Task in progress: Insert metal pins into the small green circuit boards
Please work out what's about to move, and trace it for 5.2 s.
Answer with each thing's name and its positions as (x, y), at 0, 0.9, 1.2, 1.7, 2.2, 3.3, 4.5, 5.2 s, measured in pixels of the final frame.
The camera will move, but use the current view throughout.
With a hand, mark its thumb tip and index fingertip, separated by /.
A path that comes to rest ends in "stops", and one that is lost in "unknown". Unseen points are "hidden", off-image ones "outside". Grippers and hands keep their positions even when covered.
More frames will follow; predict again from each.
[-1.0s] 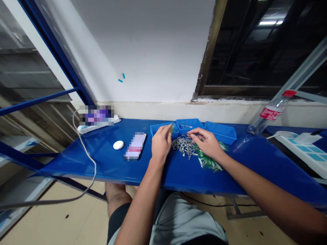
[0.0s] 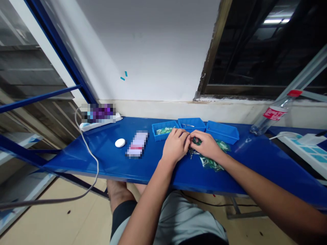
right hand: (191, 142)/(189, 142) (191, 138)/(190, 131) (192, 138)/(189, 135) (190, 138)/(189, 136) (191, 139)/(189, 135) (189, 139)/(187, 136) (189, 139)/(188, 136) (189, 138)/(191, 137)

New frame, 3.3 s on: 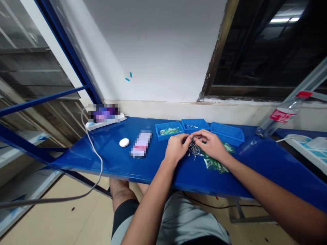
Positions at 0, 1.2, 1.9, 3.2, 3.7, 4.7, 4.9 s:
small green circuit board: hidden hidden hidden hidden (218, 152) (190, 133) (192, 136)
metal pin: (192, 137) (192, 138) (191, 138) (211, 126) hidden hidden hidden
left hand: (192, 138)/(194, 138) (192, 139)/(195, 139) (191, 141)/(193, 136) (189, 137)/(192, 136) (192, 139)/(194, 137) (192, 138)/(190, 130) (196, 142)/(197, 130)
right hand: (193, 139)/(191, 137) (193, 139)/(192, 137) (193, 139)/(195, 137) (212, 130)/(212, 128) (215, 161)/(213, 154) (194, 136)/(194, 132) (195, 134)/(196, 128)

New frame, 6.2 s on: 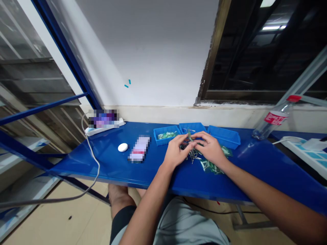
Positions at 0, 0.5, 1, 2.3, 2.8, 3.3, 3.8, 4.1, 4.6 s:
small green circuit board: (190, 137) (189, 137) (186, 137) (187, 136) (187, 137) (173, 135) hidden hidden hidden
left hand: (193, 143)/(192, 135) (188, 140)/(185, 131) (185, 140)/(188, 135) (187, 139)/(187, 140) (186, 138)/(183, 135) (177, 137)/(177, 138) (183, 139)/(186, 136) (183, 139)/(186, 138) (185, 141)/(188, 139)
right hand: (192, 143)/(192, 138) (192, 140)/(191, 137) (190, 143)/(190, 137) (194, 138)/(193, 135) (192, 139)/(193, 136) (186, 153)/(183, 152) (186, 153)/(184, 154) (185, 154)/(185, 154) (188, 148)/(186, 150)

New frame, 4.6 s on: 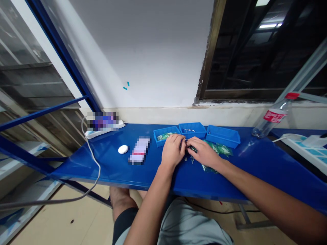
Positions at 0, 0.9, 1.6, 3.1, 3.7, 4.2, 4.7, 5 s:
metal pin: hidden (189, 141) (188, 140) (188, 140) (187, 141) (190, 139) (207, 129) hidden
left hand: (185, 141)/(188, 140) (187, 144)/(191, 140) (187, 144)/(189, 140) (188, 142)/(190, 140) (187, 144)/(189, 141) (187, 141)/(189, 136) (196, 151)/(196, 144) (198, 158)/(198, 150)
right hand: (188, 148)/(186, 150) (191, 144)/(190, 142) (190, 141)/(189, 140) (190, 144)/(188, 141) (189, 143)/(190, 139) (191, 141)/(194, 134) (208, 132)/(205, 130) (210, 132)/(209, 132)

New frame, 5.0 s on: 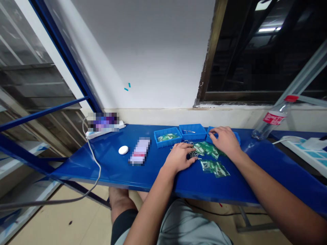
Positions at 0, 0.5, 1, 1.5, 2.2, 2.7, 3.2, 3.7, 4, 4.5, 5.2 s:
small green circuit board: hidden hidden hidden hidden hidden hidden (199, 148) (203, 148) (201, 139) (189, 138) (189, 139)
metal pin: hidden hidden (185, 141) (190, 143) (189, 141) (190, 141) (193, 135) hidden hidden hidden hidden
left hand: (198, 159)/(198, 151) (191, 152)/(193, 152) (185, 145)/(188, 139) (189, 146)/(189, 134) (188, 144)/(187, 133) (190, 144)/(188, 134) (181, 140)/(182, 133) (183, 142)/(186, 136) (191, 145)/(190, 135) (188, 143)/(185, 133) (188, 143)/(190, 140)
right hand: (210, 134)/(209, 134) (200, 138)/(198, 138) (195, 142)/(192, 142) (193, 147)/(190, 142) (191, 143)/(189, 145) (192, 143)/(189, 143) (193, 138)/(197, 142) (199, 150)/(200, 151) (205, 138)/(206, 138) (193, 142)/(194, 136) (193, 141)/(190, 136)

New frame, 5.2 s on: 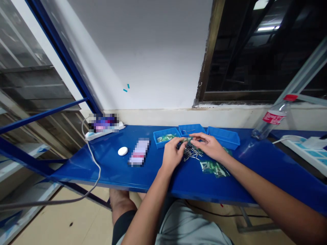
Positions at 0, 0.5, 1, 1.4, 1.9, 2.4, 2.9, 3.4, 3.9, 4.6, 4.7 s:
small green circuit board: (188, 140) (193, 137) (189, 139) (186, 141) (188, 139) (169, 136) hidden hidden hidden hidden hidden
left hand: (187, 144)/(189, 140) (196, 150)/(193, 139) (188, 143)/(187, 136) (190, 145)/(190, 140) (188, 143)/(188, 140) (174, 138)/(174, 136) (179, 140)/(180, 136) (185, 145)/(188, 141) (187, 145)/(191, 143) stops
right hand: (192, 142)/(189, 137) (193, 141)/(194, 138) (191, 143)/(192, 141) (191, 142)/(190, 141) (191, 144)/(192, 142) (191, 145)/(189, 145) (186, 160)/(183, 161) (190, 147)/(188, 145) (191, 144)/(192, 142) (191, 145)/(188, 144) (191, 145)/(189, 143)

